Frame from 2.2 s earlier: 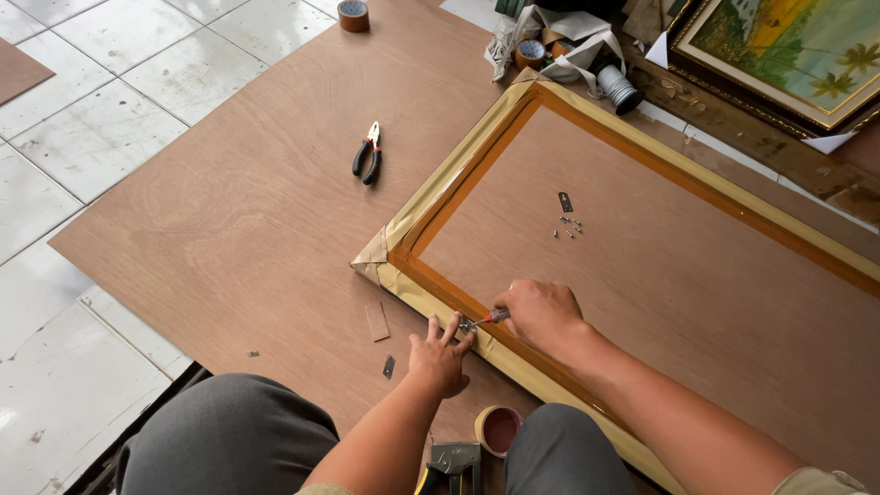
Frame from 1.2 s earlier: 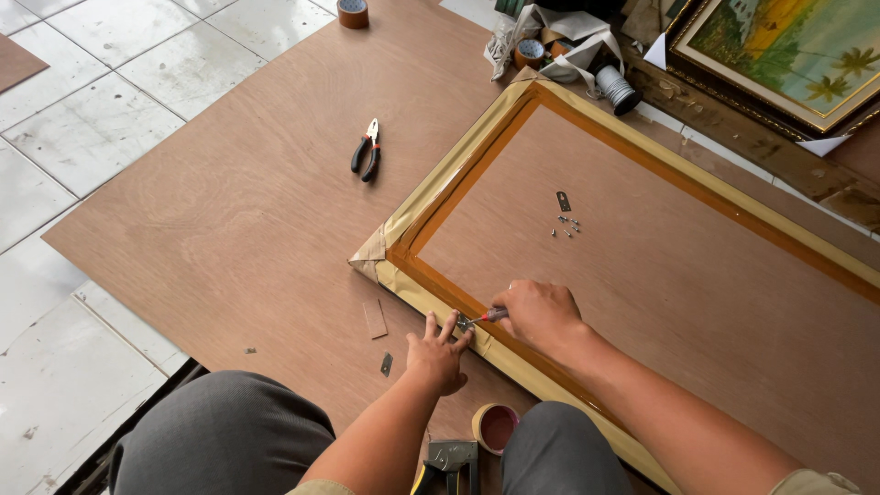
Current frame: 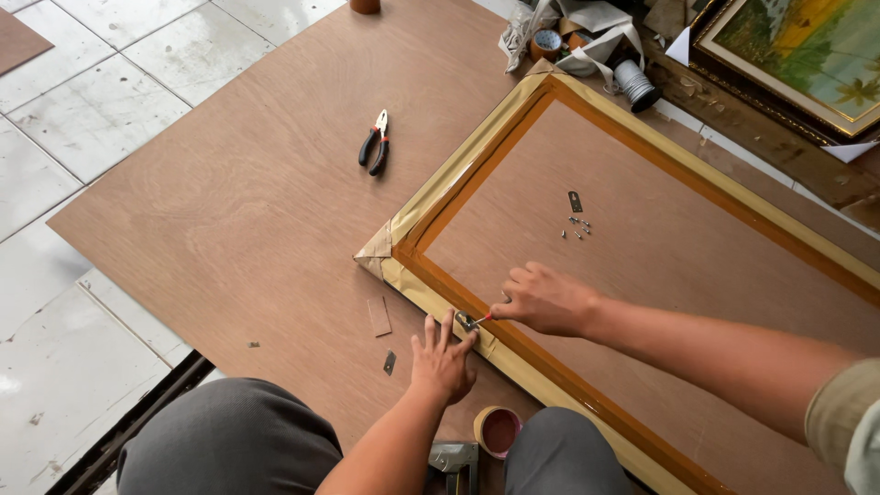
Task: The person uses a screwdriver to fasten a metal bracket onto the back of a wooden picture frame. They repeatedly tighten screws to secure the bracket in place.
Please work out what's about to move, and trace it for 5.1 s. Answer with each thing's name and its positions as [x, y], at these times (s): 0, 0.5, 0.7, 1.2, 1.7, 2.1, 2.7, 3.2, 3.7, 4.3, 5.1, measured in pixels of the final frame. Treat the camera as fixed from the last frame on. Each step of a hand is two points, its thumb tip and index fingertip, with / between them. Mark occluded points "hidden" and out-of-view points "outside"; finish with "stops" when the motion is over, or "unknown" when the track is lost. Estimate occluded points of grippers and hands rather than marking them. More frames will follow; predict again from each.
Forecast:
left hand: [472, 372]/[474, 335] [475, 337]/[456, 344] [481, 335]/[458, 340] [489, 328]/[461, 335] [481, 327]/[455, 338] [481, 328]/[454, 338] [482, 331]/[452, 340] [485, 330]/[455, 339] [484, 330]/[454, 339] [486, 334]/[461, 344] [483, 334]/[460, 346]
right hand: [516, 308]/[495, 311] [516, 304]/[503, 305] [513, 307]/[499, 311] [503, 317]/[499, 317] [515, 308]/[502, 312] [504, 310]/[500, 309] [510, 312]/[496, 318] [511, 322]/[520, 328] [505, 322]/[497, 317] [506, 322]/[512, 316] [513, 329]/[523, 324]

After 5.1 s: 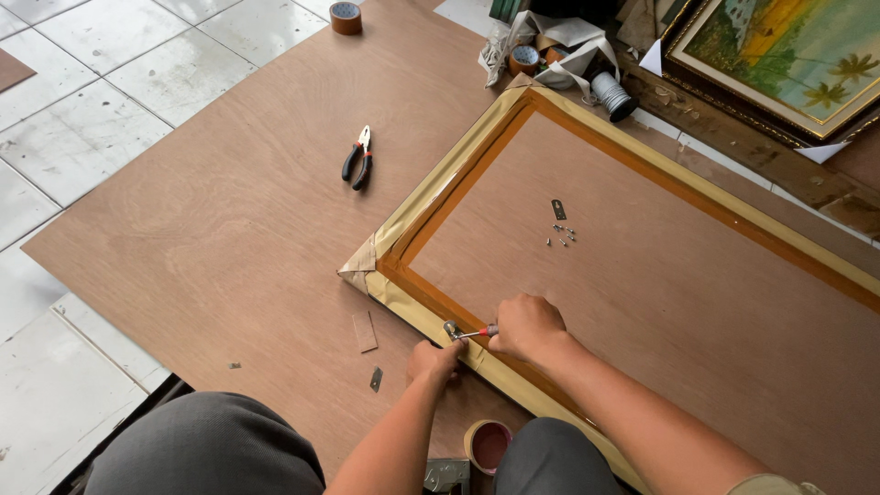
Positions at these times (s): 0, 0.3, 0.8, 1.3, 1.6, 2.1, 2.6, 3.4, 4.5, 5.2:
red-collared screwdriver: [484, 331] [477, 330] [494, 336] [499, 337] [506, 338] [485, 323] [495, 320] [542, 333] [493, 336] [489, 338]
left hand: [469, 345]/[447, 359] [472, 344]/[447, 359] [464, 346]/[445, 354] [481, 356]/[453, 359] [481, 357]/[445, 356] [477, 364]/[452, 357] [471, 367]/[448, 360] [468, 404]/[496, 360] [452, 389]/[465, 343] [456, 397]/[465, 344]
right hand: [498, 338]/[508, 333] [493, 334]/[499, 326] [512, 344]/[513, 340] [489, 362]/[498, 366] [491, 365]/[507, 366] [480, 358]/[485, 349] [486, 359]/[492, 347] [515, 358]/[522, 358] [505, 357]/[515, 339] [511, 345]/[503, 338]

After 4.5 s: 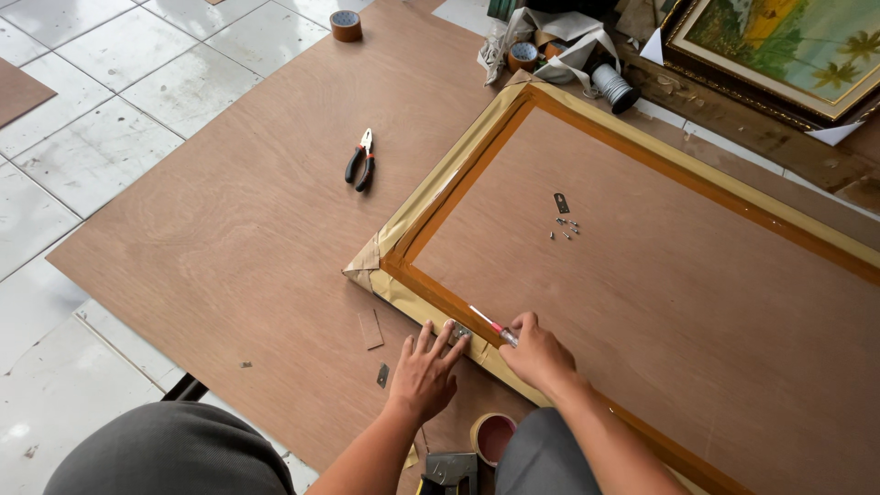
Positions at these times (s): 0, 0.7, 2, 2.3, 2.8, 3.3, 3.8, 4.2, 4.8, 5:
red-collared screwdriver: [496, 327] [491, 329] [488, 326] stops
left hand: [457, 382]/[469, 336] [462, 389]/[468, 336] [460, 386]/[466, 342] [451, 335]/[458, 315] [460, 337]/[462, 323] [458, 327]/[463, 325] [463, 322]/[462, 325] [460, 318]/[465, 321] [441, 316]/[434, 304] [425, 312]/[404, 324]
right hand: [509, 348]/[518, 331] [513, 335]/[505, 329] [512, 329]/[496, 324] [514, 321]/[492, 326] [517, 315]/[496, 322] [494, 337]/[487, 336] [502, 319]/[491, 322] [492, 333]/[487, 325] [514, 326]/[487, 327] [503, 332]/[489, 323]

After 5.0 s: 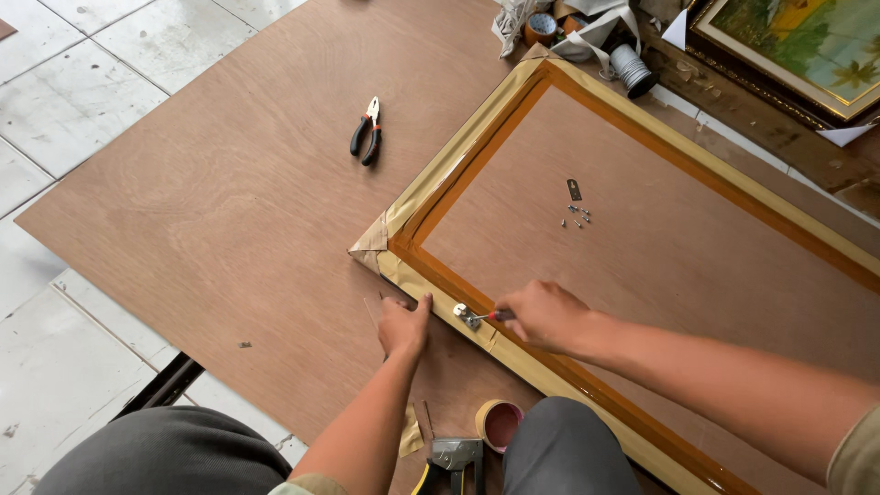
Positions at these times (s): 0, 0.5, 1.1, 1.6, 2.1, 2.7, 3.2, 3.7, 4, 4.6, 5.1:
red-collared screwdriver: [494, 315] [491, 309] [492, 303] [497, 304] [498, 298] stops
left hand: [430, 297]/[406, 308] [464, 310]/[436, 322] [467, 311]/[439, 320] stops
right hand: [514, 323]/[499, 312] [521, 299]/[504, 305] [499, 301]/[505, 303] [526, 310]/[503, 309] [506, 293]/[505, 299] [510, 299]/[495, 302] [524, 297]/[502, 287] [504, 291]/[482, 291] [499, 294]/[505, 299] [502, 297]/[485, 299] [532, 292]/[504, 293]

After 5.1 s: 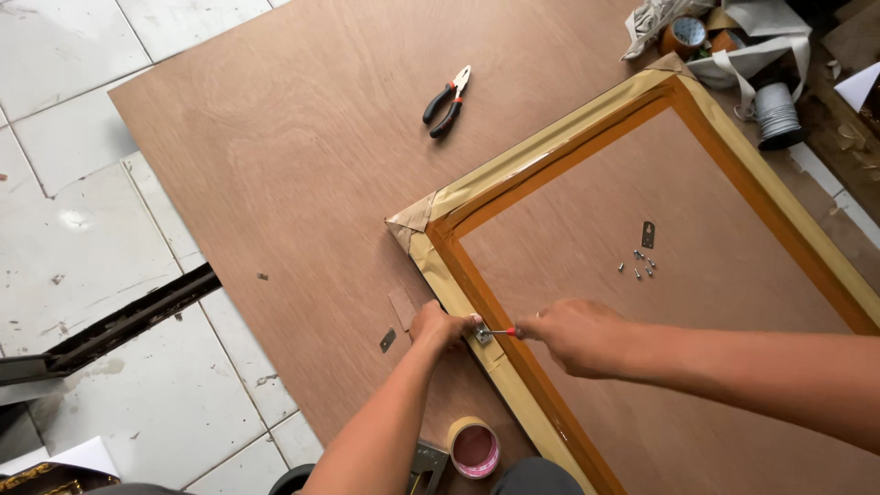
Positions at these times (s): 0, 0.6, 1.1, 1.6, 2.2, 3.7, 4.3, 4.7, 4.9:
red-collared screwdriver: [512, 331] [511, 327] [531, 358] [537, 344] [503, 331] [494, 341] [492, 347] [502, 342] [505, 347]
left hand: [485, 323]/[451, 318] [485, 319]/[452, 313] [467, 333]/[450, 326] [436, 378]/[475, 357] [444, 374]/[477, 342] [442, 328]/[458, 318] [437, 327]/[452, 319] stops
right hand: [557, 342]/[527, 330] [522, 328]/[517, 326] [545, 376]/[522, 370] [508, 348]/[511, 364] [489, 347]/[498, 337] [484, 352]/[488, 355] [483, 362]/[487, 342] [494, 361]/[503, 337] [491, 363]/[486, 357]

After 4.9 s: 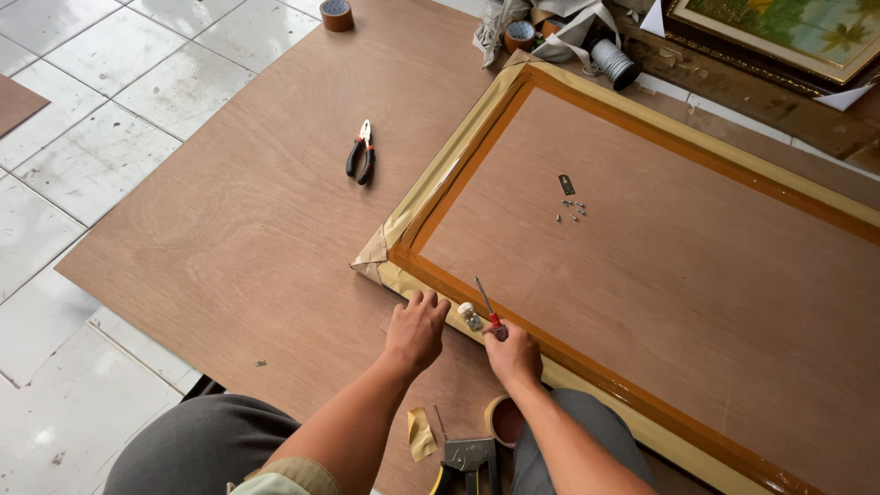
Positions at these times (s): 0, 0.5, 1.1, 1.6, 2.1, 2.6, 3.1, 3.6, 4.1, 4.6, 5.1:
left hand: [430, 331]/[439, 318] [434, 331]/[443, 319] [441, 339]/[457, 340] [443, 331]/[443, 326] [444, 330]/[443, 325] [442, 330]/[442, 326] [446, 341]/[463, 338] [438, 350]/[461, 325] [445, 332]/[457, 316] [449, 338]/[458, 339] [465, 350]/[455, 305]
right hand: [489, 336]/[483, 335] [489, 330]/[490, 307] [494, 325]/[491, 317] [487, 332]/[489, 305] [491, 330]/[487, 338] [489, 332]/[482, 326] [483, 335]/[482, 312] [495, 329]/[490, 326] [499, 329]/[500, 313] stops

